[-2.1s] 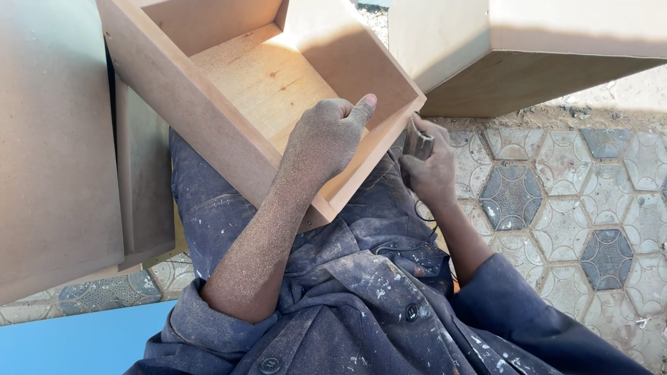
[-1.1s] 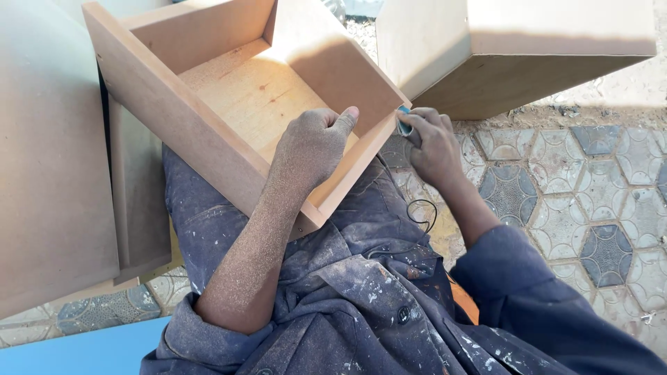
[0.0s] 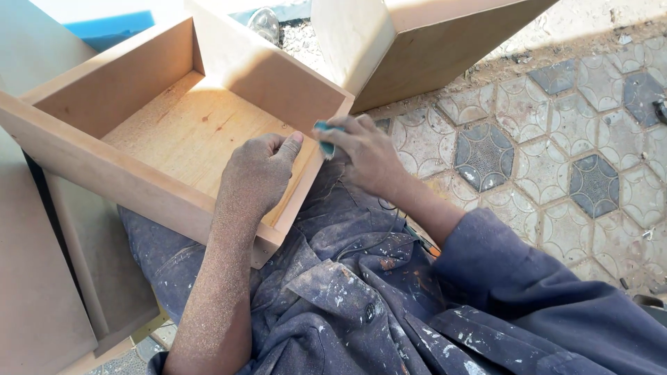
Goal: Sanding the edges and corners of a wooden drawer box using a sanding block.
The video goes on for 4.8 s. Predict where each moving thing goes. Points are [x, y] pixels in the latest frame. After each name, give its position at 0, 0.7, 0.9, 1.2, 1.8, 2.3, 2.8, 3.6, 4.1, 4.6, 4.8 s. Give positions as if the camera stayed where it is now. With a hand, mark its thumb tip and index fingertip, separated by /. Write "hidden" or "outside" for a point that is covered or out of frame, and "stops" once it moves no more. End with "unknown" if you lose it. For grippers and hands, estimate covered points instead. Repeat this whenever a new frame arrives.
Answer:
rolled sandpaper block with teal core: [330, 142] [353, 110] [333, 137] [344, 111] [346, 104] [351, 104] [352, 107] [340, 127] [347, 110] [341, 114] [339, 110]
left hand: [296, 139]/[293, 157] [291, 139]/[288, 160] [292, 135]/[290, 157] [293, 128]/[287, 168] [290, 131]/[290, 154] [295, 132]/[291, 156] [296, 135]/[293, 152] [318, 181]/[305, 182] [310, 170]/[313, 176] [317, 180]/[313, 169] [318, 177]/[314, 169]
right hand: [330, 148]/[317, 135] [357, 117]/[346, 104] [329, 146]/[319, 130] [350, 111]/[337, 101] [341, 107]/[337, 97] [352, 113]/[343, 99] [358, 115]/[345, 103] [355, 138]/[335, 125] [357, 124]/[342, 106] [352, 124]/[339, 110] [347, 114]/[336, 107]

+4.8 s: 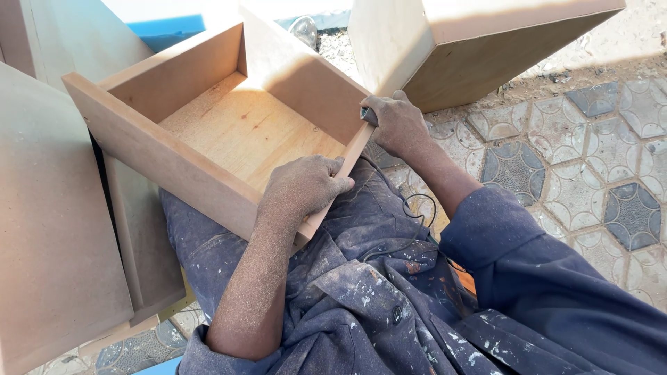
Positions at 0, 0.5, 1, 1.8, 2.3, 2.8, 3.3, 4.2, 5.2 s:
rolled sandpaper block with teal core: [370, 116] [378, 111] [377, 122] [382, 123] [372, 114] [366, 99] [365, 97] [375, 103] [384, 109]
left hand: [347, 178]/[343, 171] [346, 180]/[342, 174] [338, 174]/[337, 169] [344, 179]/[328, 163] [343, 179]/[327, 163] [342, 180]/[328, 164] [340, 178]/[329, 163] [335, 178]/[327, 164] [334, 178]/[323, 164]
right hand: [378, 120]/[367, 112] [385, 124]/[376, 102] [383, 132]/[375, 114] [398, 140]/[378, 124] [388, 127]/[370, 115] [380, 123]/[358, 104] [377, 124]/[358, 100] [383, 126]/[366, 102] [397, 130]/[375, 108]

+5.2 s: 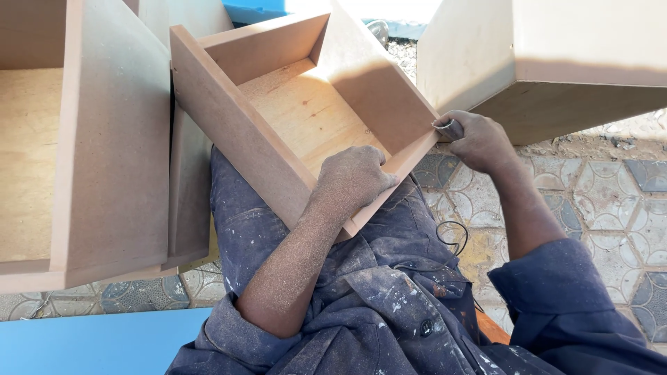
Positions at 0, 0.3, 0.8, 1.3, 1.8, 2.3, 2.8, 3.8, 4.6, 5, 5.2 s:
open wooden drawer box: [310, 115] [310, 115] [312, 116] [309, 117] [306, 120] [306, 116] [307, 116] [298, 119] [305, 117] [300, 115] [295, 117]
rolled sandpaper block with teal core: [449, 128] [444, 131] [433, 142] [408, 162] [424, 142] [435, 141] [394, 225] [385, 230] [433, 190] [428, 158] [427, 170]
left hand: [391, 181]/[380, 165] [388, 177]/[379, 167] [379, 134]/[381, 154] [382, 110]/[381, 147] [383, 111]/[374, 151] [386, 116]/[382, 149] [392, 111]/[377, 151] [391, 112]/[381, 137] [387, 114]/[390, 145] [385, 124]/[386, 149] [380, 120]/[385, 142]
right hand: [457, 152]/[439, 126] [445, 147]/[435, 126] [441, 145]/[430, 136] [409, 161]/[396, 159] [430, 147]/[415, 132] [440, 155]/[426, 129] [379, 236]/[384, 208] [377, 241]/[376, 223] [405, 193]/[437, 151] [398, 160]/[453, 129] [400, 191]/[411, 143]

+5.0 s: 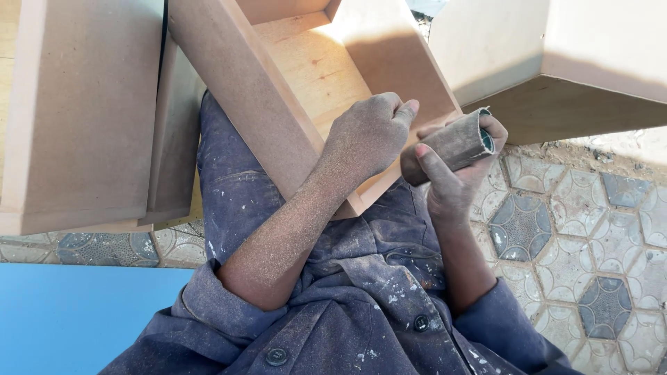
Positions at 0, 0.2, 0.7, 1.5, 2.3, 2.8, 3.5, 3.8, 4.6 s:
rolled sandpaper block with teal core: [448, 148] [442, 161] [418, 181] [451, 162] [399, 242] [418, 195] [383, 245] [416, 236] [396, 241]
right hand: [415, 145]/[480, 120] [410, 178]/[430, 130] [408, 207]/[399, 168] [437, 194]/[423, 159] [406, 251]/[376, 236] [427, 220]/[401, 190] [387, 253]/[365, 236] [432, 266]/[394, 222] [417, 269]/[373, 225]

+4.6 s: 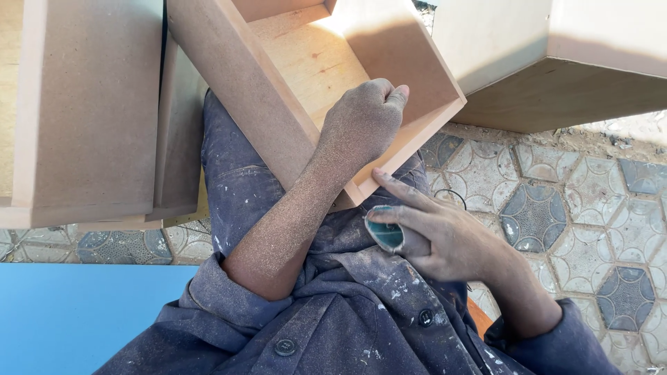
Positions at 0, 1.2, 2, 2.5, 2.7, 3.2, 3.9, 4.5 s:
rolled sandpaper block with teal core: [396, 231] [413, 190] [466, 134] [410, 193] [456, 151] [426, 160] [417, 172] [476, 122]
right hand: [417, 259]/[373, 216] [420, 211]/[395, 173] [462, 157]/[457, 122] [418, 210]/[397, 174] [452, 173]/[449, 133] [420, 189]/[410, 151] [416, 189]/[405, 155] [464, 147]/[465, 117]

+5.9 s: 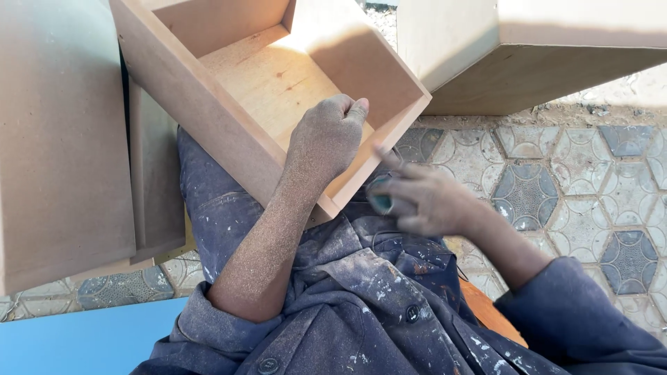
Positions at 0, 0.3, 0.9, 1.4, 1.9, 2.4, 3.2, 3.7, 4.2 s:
open wooden drawer box: [276, 90] [274, 84] [280, 90] [292, 92] [316, 84] [320, 96] [294, 98] [293, 94] [289, 99]
rolled sandpaper block with teal core: [390, 197] [434, 142] [400, 162] [408, 157] [418, 166] [406, 172] [423, 183] [437, 177] [474, 124]
left hand: [359, 104]/[362, 127] [366, 106]/[366, 126] [374, 190]/[355, 171] [336, 180]/[335, 173] [343, 170]/[332, 170] [371, 159]/[351, 152] [381, 168]/[360, 159] [390, 150]/[396, 134] [388, 158]/[367, 161]
right hand: [403, 213]/[370, 190] [433, 160]/[415, 135] [402, 181]/[397, 153] [419, 179]/[402, 147] [430, 188]/[407, 153] [408, 192]/[388, 157] [434, 206]/[410, 169] [451, 202]/[424, 163] [470, 145]/[468, 118]

